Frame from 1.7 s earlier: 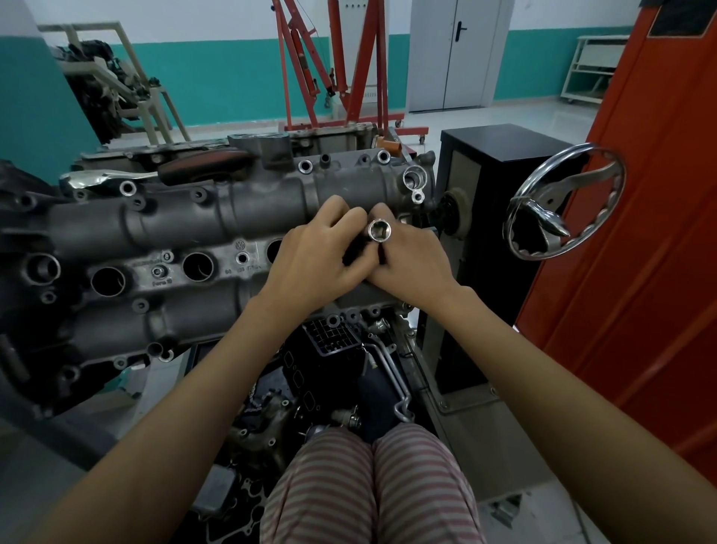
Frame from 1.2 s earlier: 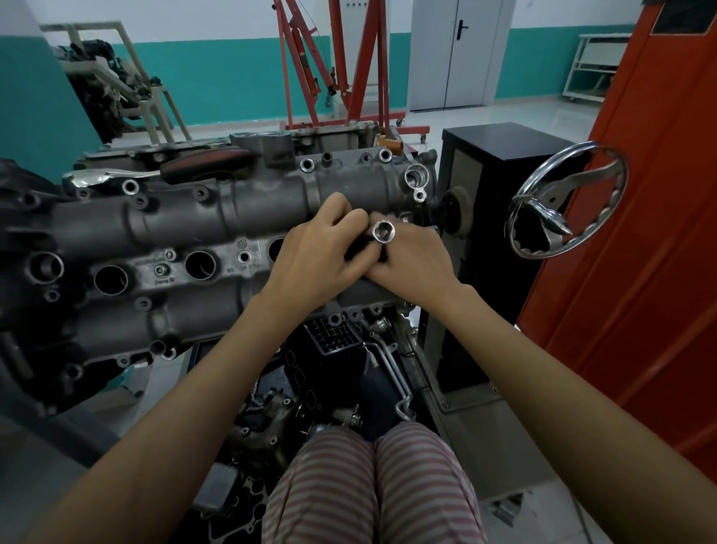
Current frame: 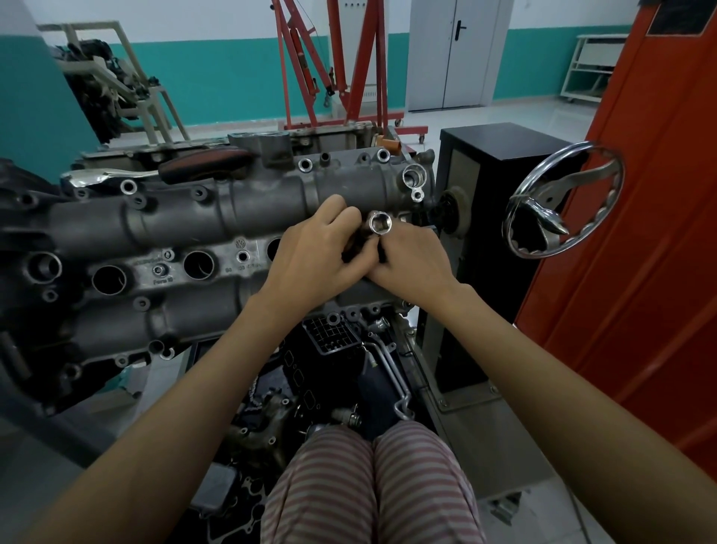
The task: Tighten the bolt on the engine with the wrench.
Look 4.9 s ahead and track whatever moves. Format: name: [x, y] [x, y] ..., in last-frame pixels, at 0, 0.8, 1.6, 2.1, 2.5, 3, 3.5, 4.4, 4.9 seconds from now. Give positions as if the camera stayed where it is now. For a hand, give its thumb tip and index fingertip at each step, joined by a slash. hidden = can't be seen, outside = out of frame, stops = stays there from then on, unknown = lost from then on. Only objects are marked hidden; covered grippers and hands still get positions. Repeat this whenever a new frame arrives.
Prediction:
right hand: [357, 246]/[368, 241] [357, 245]/[355, 241] [353, 244]/[353, 240] [355, 244]/[355, 238] [356, 241]/[357, 234] [353, 242]/[356, 240] [352, 243]/[362, 237] stops

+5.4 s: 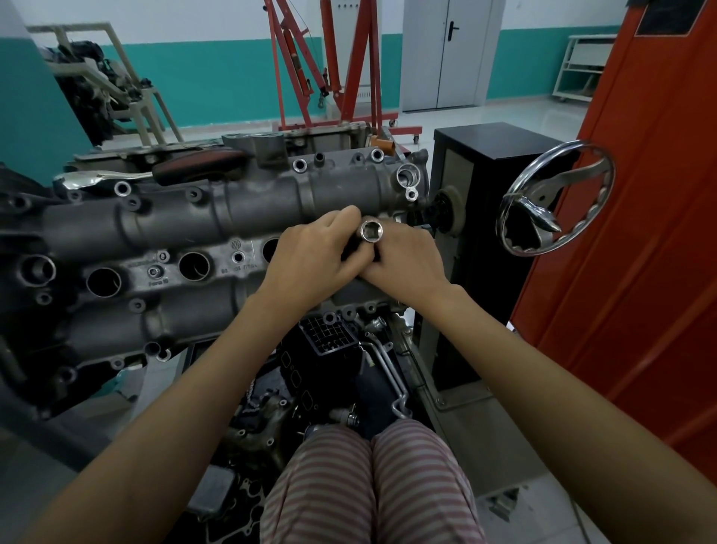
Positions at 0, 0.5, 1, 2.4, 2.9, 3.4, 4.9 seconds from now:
long chrome socket extension bar: [371, 232] [374, 231] [370, 229] [389, 262] [386, 322] [291, 333] [114, 376]
left hand: [368, 232]/[346, 239] [368, 233]/[346, 235] [373, 231]/[347, 233] [396, 252]/[348, 267] [299, 208]/[324, 238] [205, 165]/[254, 182] [132, 274]/[114, 297]

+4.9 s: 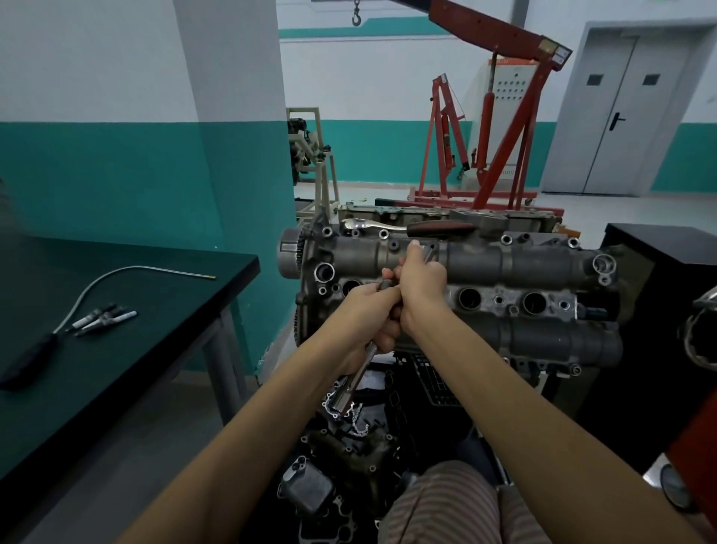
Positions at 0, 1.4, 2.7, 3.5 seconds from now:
long chrome socket extension bar: [370, 350] [358, 301] [124, 313] [117, 326]
ratchet wrench with red and black handle: [409, 228] [396, 226] [150, 313] [128, 320]
left hand: [403, 289]/[401, 300] [361, 257]/[358, 256] [125, 317]/[120, 323] [109, 332]/[105, 317]
right hand: [414, 244]/[397, 261] [380, 230]/[403, 237] [126, 336]/[154, 321] [106, 330]/[124, 345]

